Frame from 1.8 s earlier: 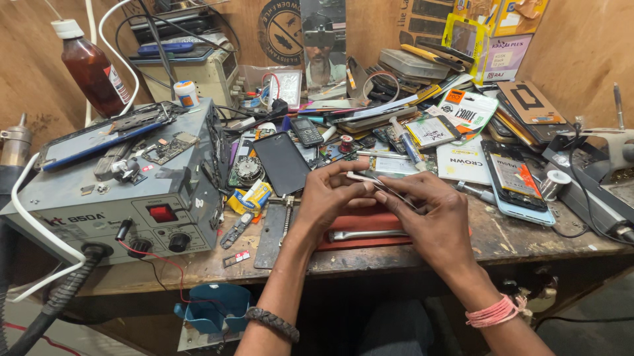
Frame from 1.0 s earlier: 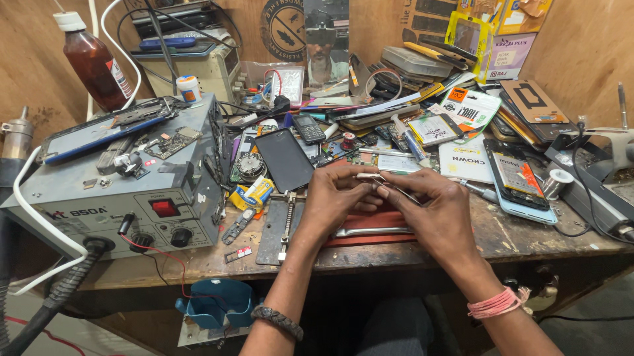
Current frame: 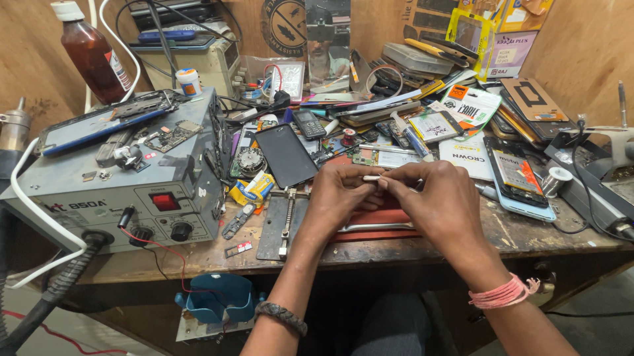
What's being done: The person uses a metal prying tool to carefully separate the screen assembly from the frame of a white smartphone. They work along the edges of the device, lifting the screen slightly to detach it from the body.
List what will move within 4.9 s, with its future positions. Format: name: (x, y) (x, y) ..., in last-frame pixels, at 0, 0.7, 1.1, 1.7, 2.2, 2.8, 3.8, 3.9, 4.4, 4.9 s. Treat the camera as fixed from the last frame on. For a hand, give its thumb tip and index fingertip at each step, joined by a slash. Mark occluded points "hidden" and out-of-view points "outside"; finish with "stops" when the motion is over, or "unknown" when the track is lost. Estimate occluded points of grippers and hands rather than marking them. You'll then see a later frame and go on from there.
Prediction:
white smartphone: (388, 179) (388, 179) (388, 182) (391, 182) (403, 180) (405, 182) (394, 176) (393, 174) (396, 178) (390, 177)
right hand: (382, 182)/(391, 175) (380, 182)/(388, 175) (379, 185)/(386, 178) (386, 181)/(390, 174) (407, 178)/(409, 167) (422, 188)/(418, 175) (390, 191)/(390, 161) (393, 188)/(389, 168) (393, 179)/(398, 172) (397, 176)/(400, 169)

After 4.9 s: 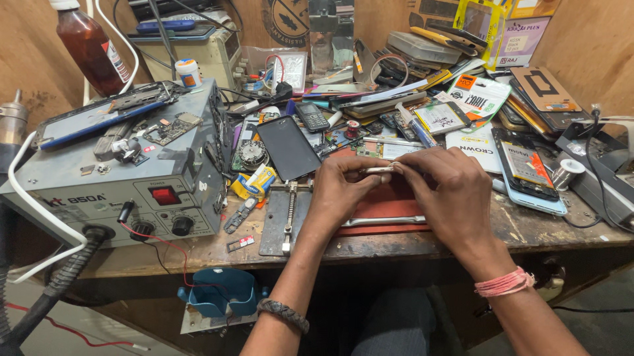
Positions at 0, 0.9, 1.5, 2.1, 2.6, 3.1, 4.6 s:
white smartphone: (394, 170) (391, 172) (400, 172) (408, 171) (394, 171) (389, 176) (387, 174)
left hand: (382, 179)/(387, 163) (383, 181)/(386, 165) (382, 183)/(385, 165) (380, 177)/(380, 163) (372, 169)/(374, 155) (360, 175)/(356, 168) (358, 171)/(357, 165)
right hand: (402, 169)/(405, 162) (401, 170)/(402, 162) (400, 174)/(396, 161) (455, 157)/(460, 147) (393, 177)/(405, 163) (391, 182)/(392, 169) (392, 180)/(393, 168)

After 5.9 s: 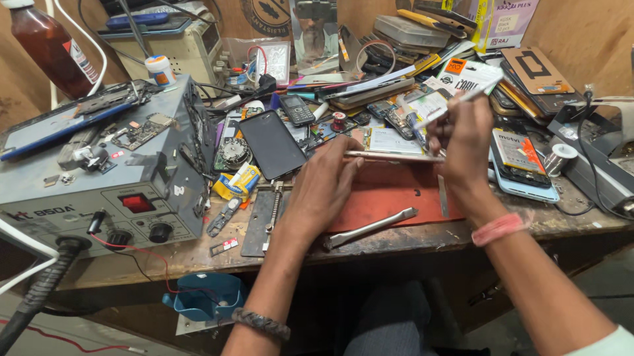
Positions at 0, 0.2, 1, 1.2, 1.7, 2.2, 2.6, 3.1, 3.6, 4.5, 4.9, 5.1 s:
white smartphone: (394, 160) (392, 161) (385, 166) (384, 166) (382, 167) (380, 169) (382, 169) (381, 168) (385, 171) (394, 179) (381, 179) (377, 175)
silver pen-shaped precision knife: (458, 103) (468, 116) (416, 146) (448, 133) (434, 139) (440, 153) (421, 160) (421, 157) (398, 146) (369, 131) (392, 141) (391, 178)
left hand: (359, 161)/(353, 151) (363, 164)/(358, 153) (358, 175)/(370, 154) (357, 177)/(371, 153) (357, 177)/(372, 153) (361, 177)/(370, 154) (356, 179)/(370, 153) (356, 179)/(370, 153) (354, 182)/(368, 159) (354, 183)/(361, 164) stops
right hand: (456, 100)/(452, 105) (467, 113)/(455, 121) (399, 149)/(402, 138) (434, 136)/(425, 135) (419, 143)/(417, 139) (399, 155)/(394, 148) (382, 166)/(382, 159) (382, 165)/(383, 160) (377, 168)/(377, 163) (362, 162)/(374, 167) (372, 172)/(372, 170) (372, 187)/(368, 179)

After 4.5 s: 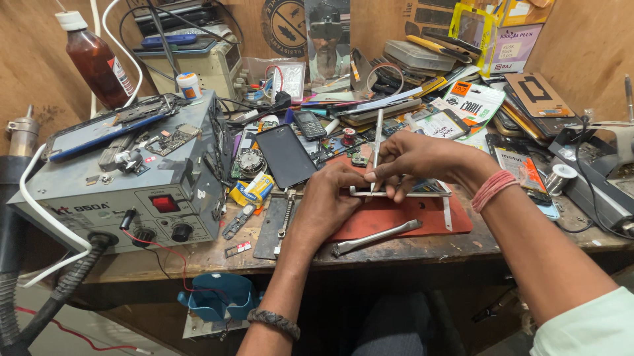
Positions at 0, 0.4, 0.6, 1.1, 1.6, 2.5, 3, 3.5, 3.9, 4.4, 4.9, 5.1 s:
white smartphone: (400, 193) (388, 193) (384, 189) (393, 193) (401, 195) (386, 174) (388, 171) (386, 170) (387, 172) (386, 172) (396, 167) (402, 167)
silver pen-shaped precision knife: (377, 146) (399, 156) (397, 191) (399, 151) (386, 151) (414, 131) (431, 173) (432, 174) (432, 171) (431, 171) (418, 178) (415, 185)
left hand: (362, 196)/(369, 178) (363, 195)/(369, 179) (366, 198)/(371, 178) (361, 196)/(370, 180) (363, 197)/(370, 180) (367, 171)/(364, 160) (366, 166)/(365, 156) stops
right hand: (370, 176)/(381, 181) (380, 185)/(379, 184) (379, 200)/(375, 192) (380, 181)/(377, 183) (375, 179)/(378, 186) (387, 137)/(394, 135) (391, 172)/(391, 157) (391, 173)/(390, 160) (392, 171)/(391, 157) (392, 171)/(391, 158) (388, 173)/(385, 161) (389, 174)/(384, 160)

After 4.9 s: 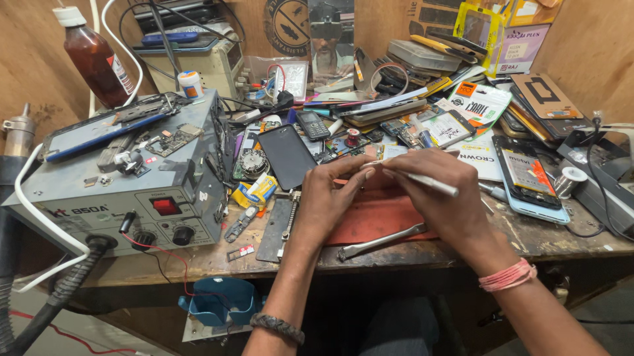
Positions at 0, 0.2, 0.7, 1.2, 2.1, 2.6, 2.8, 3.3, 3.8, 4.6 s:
silver pen-shaped precision knife: (424, 180) (421, 188) (409, 208) (397, 209) (386, 209) (384, 208) (383, 208) (418, 184) (445, 189) (434, 184)
right hand: (393, 175)/(390, 163) (395, 176)/(390, 162) (394, 185)/(381, 165) (392, 188)/(377, 165) (393, 185)/(373, 166) (395, 184)/(375, 167) (396, 186)/(375, 167) (405, 170)/(403, 157) (407, 189)/(401, 168) (395, 172)/(399, 144)

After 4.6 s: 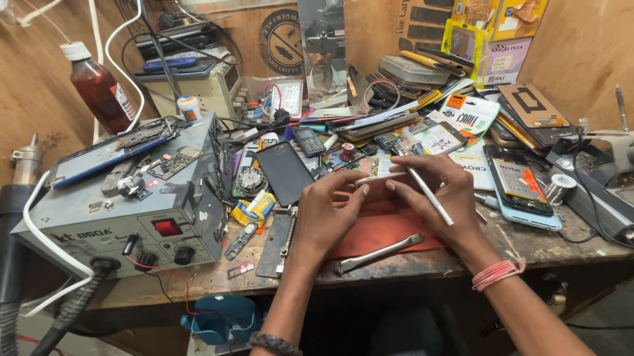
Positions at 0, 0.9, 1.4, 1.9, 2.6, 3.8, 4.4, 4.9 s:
left hand: (366, 186)/(363, 172) (380, 185)/(369, 172) (381, 188)/(370, 174) (376, 193)/(365, 165) (380, 184)/(371, 168) (371, 190)/(368, 169) (368, 155)/(361, 145) (367, 180)/(359, 168)

